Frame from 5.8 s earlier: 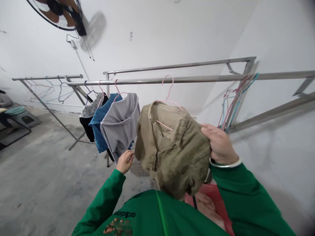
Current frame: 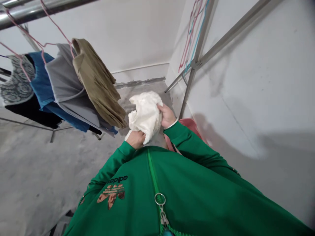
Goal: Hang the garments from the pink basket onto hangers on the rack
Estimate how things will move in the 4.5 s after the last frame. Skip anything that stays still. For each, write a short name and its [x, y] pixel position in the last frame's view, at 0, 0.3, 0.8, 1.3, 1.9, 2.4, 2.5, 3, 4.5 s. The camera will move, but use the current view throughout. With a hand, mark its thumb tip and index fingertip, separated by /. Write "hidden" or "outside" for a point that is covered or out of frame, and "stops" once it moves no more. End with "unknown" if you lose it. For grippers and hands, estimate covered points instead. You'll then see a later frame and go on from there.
cream lace underwear: [146, 115] [145, 113] [137, 116] [129, 115] [120, 113] [134, 114] [137, 118] [140, 128] [133, 134]
pink wire hanger: hidden hidden hidden hidden hidden hidden hidden [195, 14] [195, 3]
left hand: [145, 139]/[147, 134] [132, 140]/[133, 134] [129, 121]/[129, 118] [111, 98]/[115, 101] [103, 89]/[104, 90] [103, 107]/[102, 100] [107, 115]/[110, 110] [118, 124]/[117, 126] [122, 122]/[121, 122]
right hand: [155, 105]/[154, 104] [158, 96]/[151, 98] [142, 97]/[135, 100] [136, 93]/[135, 94] [130, 123]/[137, 123] [161, 99]/[159, 97] [159, 95]/[159, 95] [149, 104]/[149, 103] [188, 34]/[193, 31]

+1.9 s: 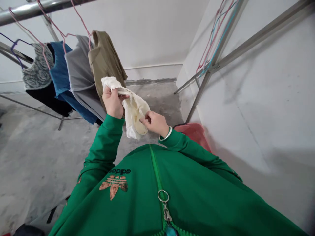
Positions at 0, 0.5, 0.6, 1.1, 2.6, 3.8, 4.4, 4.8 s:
cream lace underwear: [130, 108] [143, 111] [146, 115] [148, 125] [141, 130] [137, 122] [148, 131] [151, 126]
pink wire hanger: hidden hidden hidden [228, 7] outside [173, 123] [162, 117] [166, 106]
left hand: [117, 82]/[118, 83] [114, 100]/[114, 93] [116, 108]/[120, 104] [126, 119]/[125, 120] [131, 117]/[130, 117] [133, 107]/[131, 106] [146, 116]/[146, 116] [142, 110]/[140, 111]
right hand: [139, 119]/[146, 120] [173, 98]/[171, 96] [172, 94]/[172, 93] [161, 102]/[160, 101] [212, 31]/[219, 28] [177, 122]/[172, 123] [164, 114]/[161, 118] [170, 115]/[168, 111]

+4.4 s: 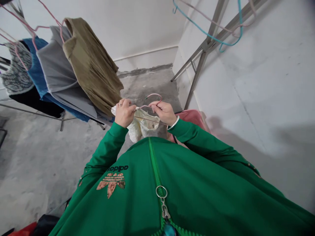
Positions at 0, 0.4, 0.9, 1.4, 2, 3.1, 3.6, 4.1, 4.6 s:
cream lace underwear: [139, 125] [139, 120] [131, 120] [137, 122] [136, 119] [140, 118] [142, 117] [148, 112] [153, 105]
pink wire hanger: [147, 109] [148, 97] [140, 99] [131, 101] [132, 102] [131, 99] [132, 99] [146, 85] [156, 75]
left hand: [135, 109]/[135, 110] [129, 104]/[128, 105] [121, 105]/[119, 106] [114, 110]/[116, 110] [117, 109]/[119, 111] [115, 107]/[115, 107] [118, 105]/[119, 105] [118, 107]/[116, 105] [116, 88]/[114, 89]
right hand: [151, 105]/[149, 110] [156, 106]/[155, 102] [152, 121]/[148, 117] [161, 105]/[160, 105] [163, 111]/[166, 99] [171, 108]/[168, 99] [165, 105]/[163, 104] [179, 91]/[176, 90] [188, 83]/[186, 80]

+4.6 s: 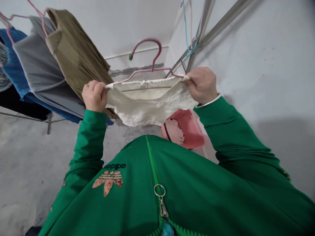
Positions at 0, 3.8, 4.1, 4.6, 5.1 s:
cream lace underwear: [147, 104] [102, 64] stops
pink wire hanger: [151, 73] hidden hidden hidden [65, 5]
white underwear: hidden hidden [173, 129] [159, 111] [136, 102]
left hand: [109, 87]/[107, 88] [146, 151]/[146, 153] [154, 143]/[153, 146] unknown

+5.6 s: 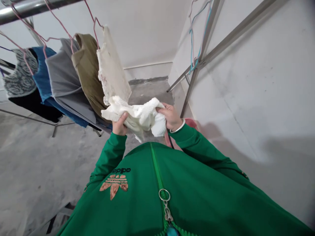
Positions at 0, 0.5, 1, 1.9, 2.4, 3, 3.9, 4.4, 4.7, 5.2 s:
white underwear: [140, 117] [148, 119] [163, 123] [158, 123] [159, 127] [157, 128] [152, 124] [134, 134] [130, 139] [138, 133]
pale pink wire hanger: [194, 29] [194, 29] [194, 29] [194, 29] [194, 29] [194, 29] [194, 29] [194, 29] [196, 7] [181, 39]
left hand: [127, 113]/[121, 104] [103, 127]/[105, 119] [146, 139]/[148, 126] [134, 132]/[132, 131] [132, 132]/[131, 132] [135, 131]/[134, 129] [123, 118]/[123, 119] [134, 125]/[130, 128] [127, 127]/[126, 130] [129, 119]/[128, 123]
right hand: [154, 110]/[151, 106] [173, 99]/[172, 95] [166, 106]/[163, 106] [172, 101]/[171, 102] [170, 108]/[170, 104] [174, 107]/[173, 104] [167, 109]/[165, 110] [184, 42]/[200, 37] [191, 34]/[202, 33] [186, 79]/[187, 73]

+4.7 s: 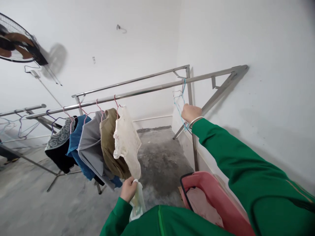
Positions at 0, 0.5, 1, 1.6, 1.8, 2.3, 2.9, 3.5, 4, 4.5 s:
white underwear: [138, 200] [146, 191] [148, 189] [150, 186] [156, 187] [157, 179] [148, 182] [156, 178] [155, 178] [162, 176]
pale pink wire hanger: [178, 100] [173, 114] [177, 173] [168, 179] [165, 178] [169, 163] [161, 163] [153, 166] [154, 163] [157, 159]
left hand: [135, 181]/[134, 186] [137, 171]/[136, 177] unknown
right hand: [180, 109]/[187, 110] [184, 137]/[184, 133] [190, 177]/[184, 177] [175, 182]/[168, 182] [170, 179]/[163, 179] [179, 169]/[176, 163] [171, 187]/[165, 183] [186, 180]/[186, 181] [183, 172]/[179, 169] [184, 168]/[181, 168]

